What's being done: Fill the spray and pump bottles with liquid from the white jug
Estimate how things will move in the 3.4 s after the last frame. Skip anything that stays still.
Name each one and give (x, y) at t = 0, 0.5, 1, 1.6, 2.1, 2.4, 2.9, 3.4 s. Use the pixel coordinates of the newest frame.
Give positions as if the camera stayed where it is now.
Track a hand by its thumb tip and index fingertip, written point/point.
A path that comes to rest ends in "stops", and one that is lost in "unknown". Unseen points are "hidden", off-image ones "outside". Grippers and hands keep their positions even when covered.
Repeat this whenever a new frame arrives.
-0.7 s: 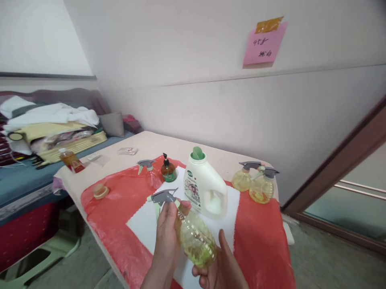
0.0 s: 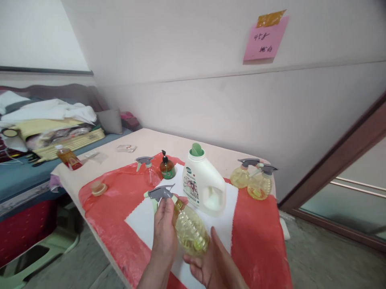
ribbed yellow spray bottle: (191, 230) (207, 220) (209, 187) (212, 139) (200, 128) (211, 133) (219, 223) (205, 224)
grey and green spray head: (161, 193) (120, 200) (143, 196) (140, 196) (136, 196) (136, 196) (130, 201) (152, 197)
left hand: (169, 198)/(176, 197) (129, 194)/(140, 192) (153, 192)/(161, 192) (149, 191)/(157, 192) (145, 191)/(153, 193) (145, 191)/(154, 192) (138, 194)/(147, 193) (159, 194)/(168, 194)
right hand: (208, 226)/(192, 226) (219, 221)/(212, 221) unknown

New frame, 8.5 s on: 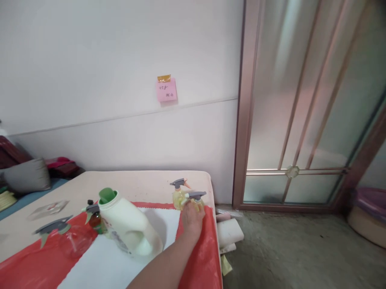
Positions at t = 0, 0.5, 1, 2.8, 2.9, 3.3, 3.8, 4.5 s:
ribbed yellow spray bottle: (194, 209) (160, 251) outside hidden (127, 206) (111, 192) (96, 177) (123, 208)
grey and green spray head: (195, 195) (113, 247) hidden outside outside outside outside outside
left hand: (202, 206)/(198, 201) (157, 256)/(147, 230) unknown

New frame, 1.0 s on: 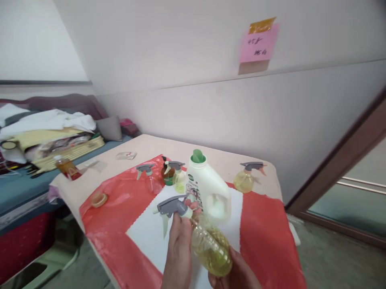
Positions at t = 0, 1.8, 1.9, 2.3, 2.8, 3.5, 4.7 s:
ribbed yellow spray bottle: (211, 247) hidden (234, 171) (221, 152) (201, 133) (231, 171) (206, 241)
grey and green spray head: hidden (131, 210) (131, 209) (129, 210) (127, 210) (129, 209) (158, 210)

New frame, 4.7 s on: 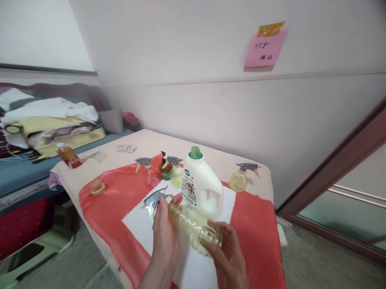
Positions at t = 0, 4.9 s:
ribbed yellow spray bottle: (196, 229) (161, 185)
grey and green spray head: (154, 199) (157, 170)
smooth yellow spray bottle: (238, 181) (255, 236)
grey and pink spray head: (247, 167) (225, 209)
left hand: (161, 197)/(171, 196) (270, 225)/(240, 200)

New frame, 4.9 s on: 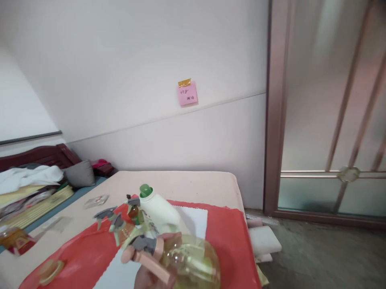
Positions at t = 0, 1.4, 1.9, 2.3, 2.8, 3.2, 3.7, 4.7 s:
smooth yellow spray bottle: (192, 262) outside outside (164, 278) (161, 194) (155, 187) (138, 178) (181, 242)
grey and pink spray head: (144, 248) (117, 246) (104, 253) (47, 276) (78, 256) (75, 256) (72, 258) (73, 259)
left hand: (183, 247)/(176, 229) (120, 255)/(133, 249) (106, 257)/(118, 252) (56, 273)/(77, 262) (81, 260)/(98, 252) (81, 259)/(96, 254) stops

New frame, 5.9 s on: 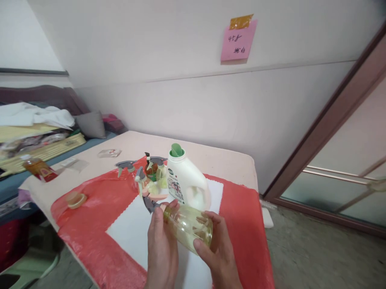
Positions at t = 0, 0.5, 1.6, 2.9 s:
smooth yellow spray bottle: (190, 227) (186, 230) (114, 223) (123, 215)
grey and pink spray head: (151, 203) (152, 201) (54, 224) (116, 195)
left hand: (159, 206)/(171, 203) (161, 205)/(170, 205) (81, 217)/(87, 207) (119, 204)/(81, 210)
right hand: (198, 237)/(207, 215) (196, 237)/(201, 222) unknown

